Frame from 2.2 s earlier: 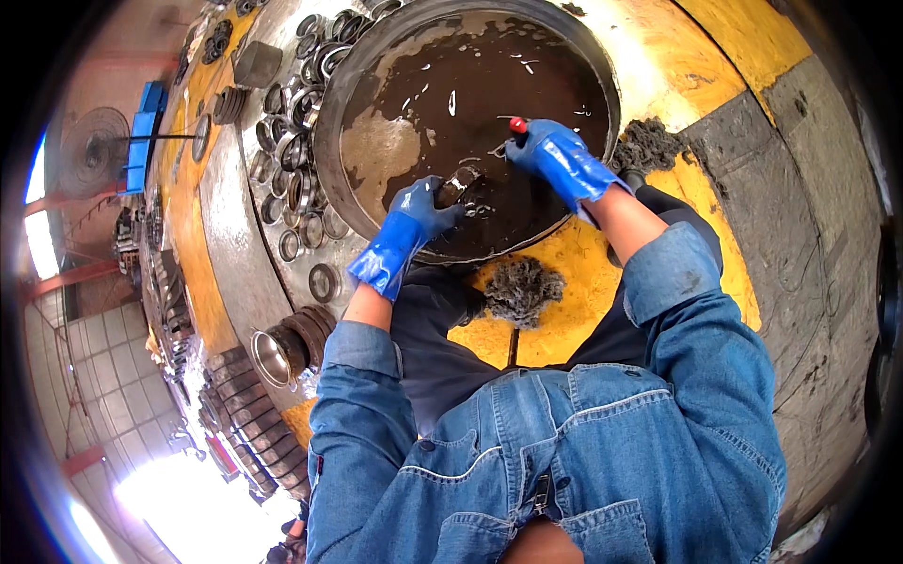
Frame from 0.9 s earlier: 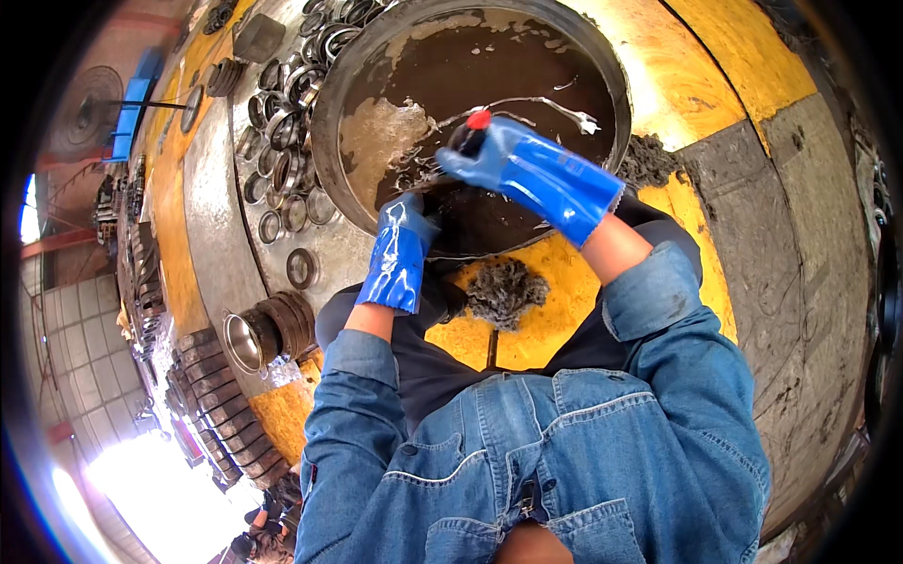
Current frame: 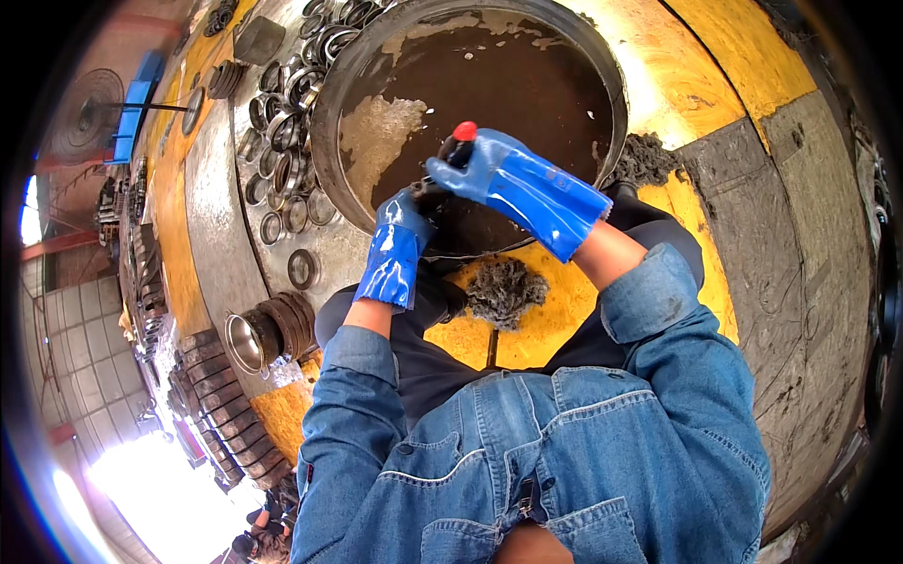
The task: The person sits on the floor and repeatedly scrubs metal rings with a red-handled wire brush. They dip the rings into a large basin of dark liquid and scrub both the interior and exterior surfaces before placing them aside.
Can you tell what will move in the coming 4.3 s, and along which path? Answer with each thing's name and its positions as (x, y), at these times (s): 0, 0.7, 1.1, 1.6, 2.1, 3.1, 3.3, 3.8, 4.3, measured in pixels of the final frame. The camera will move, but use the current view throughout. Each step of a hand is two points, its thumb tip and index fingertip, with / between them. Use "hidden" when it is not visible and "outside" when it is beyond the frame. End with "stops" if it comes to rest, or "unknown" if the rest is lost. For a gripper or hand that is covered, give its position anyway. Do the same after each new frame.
red-handled wire brush: (451, 157) (509, 133) (489, 145) (486, 136) (490, 136) (476, 144) (474, 139) (514, 135) (502, 144)
metal bearing ring: (433, 199) (456, 187) (441, 189) (445, 191) (450, 186) (439, 191) (437, 190) (465, 182) (452, 189)
left hand: (437, 212)/(430, 191) (453, 204)/(438, 181) (444, 211)/(429, 189) (449, 211)/(431, 191) (450, 209)/(431, 190) (448, 207)/(430, 186) (447, 206)/(431, 186) (458, 200)/(449, 173) (448, 209)/(436, 181)
right hand: (436, 159)/(458, 165) (491, 135)/(509, 139) (470, 150)/(489, 157) (464, 146)/(481, 139) (477, 145)/(494, 143) (455, 152)/(465, 149) (456, 151)/(470, 153) (498, 135)/(510, 136) (482, 142)/(498, 146)

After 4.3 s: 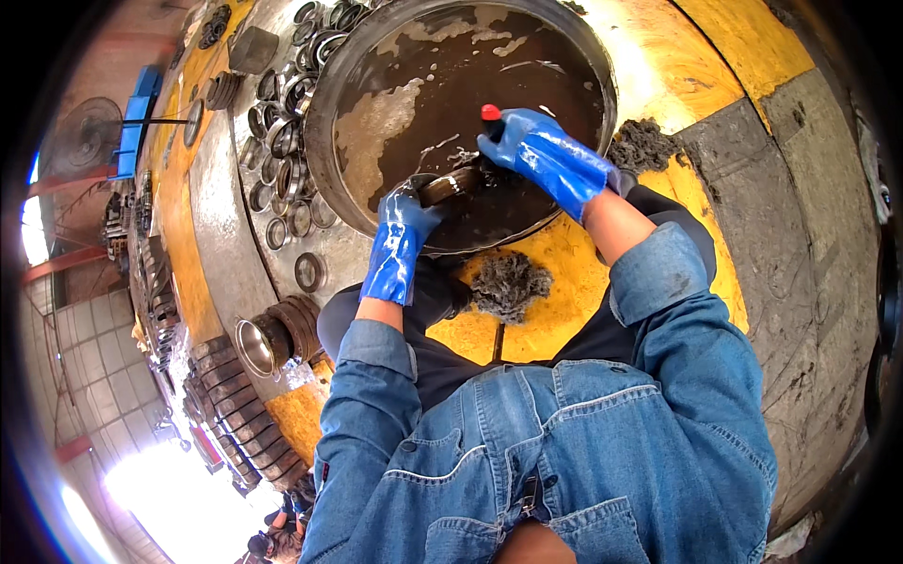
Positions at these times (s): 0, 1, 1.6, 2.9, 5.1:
red-handled wire brush: (492, 138) (486, 154) (505, 129) (503, 135) (465, 148)
right hand: (471, 138)/(489, 141) (463, 162)/(475, 165) (482, 135)/(500, 138) (486, 134)/(502, 136) (441, 162)/(455, 158)

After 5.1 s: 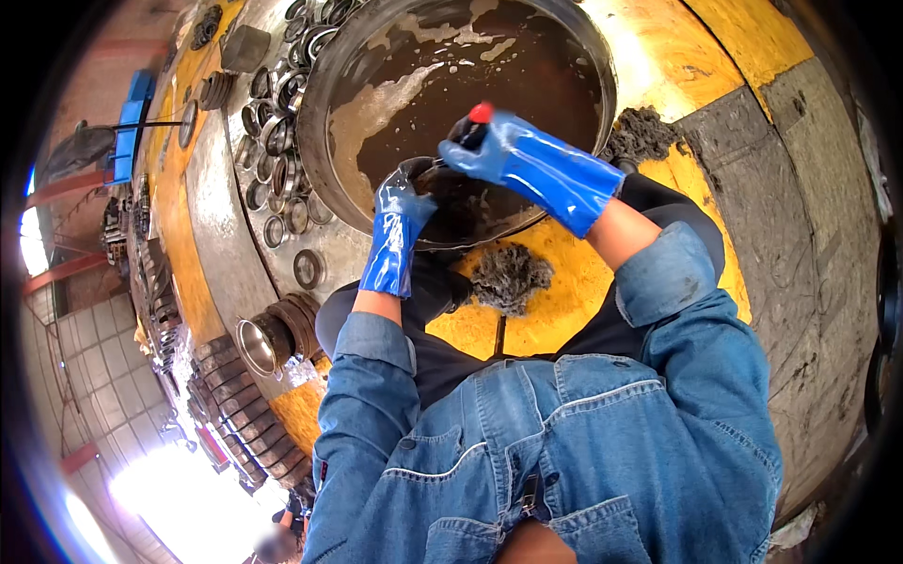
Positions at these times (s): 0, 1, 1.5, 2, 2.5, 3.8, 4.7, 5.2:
red-handled wire brush: (466, 138) (513, 129) (479, 127) (492, 151) (492, 149) (467, 155) (441, 148) (453, 151)
metal bearing ring: (435, 176) (462, 172) (440, 180) (440, 180) (440, 180) (431, 182) stops
left hand: (441, 188)/(427, 164) (460, 192)/(450, 163) (441, 202)/(430, 166) stops
right hand: (441, 153)/(455, 149) (502, 131)/(522, 130) (455, 142)/(475, 142) (470, 152)/(480, 144) (469, 156)/(480, 154) (448, 164)/(455, 158) (424, 156)/(438, 144) (429, 165)/(440, 156)

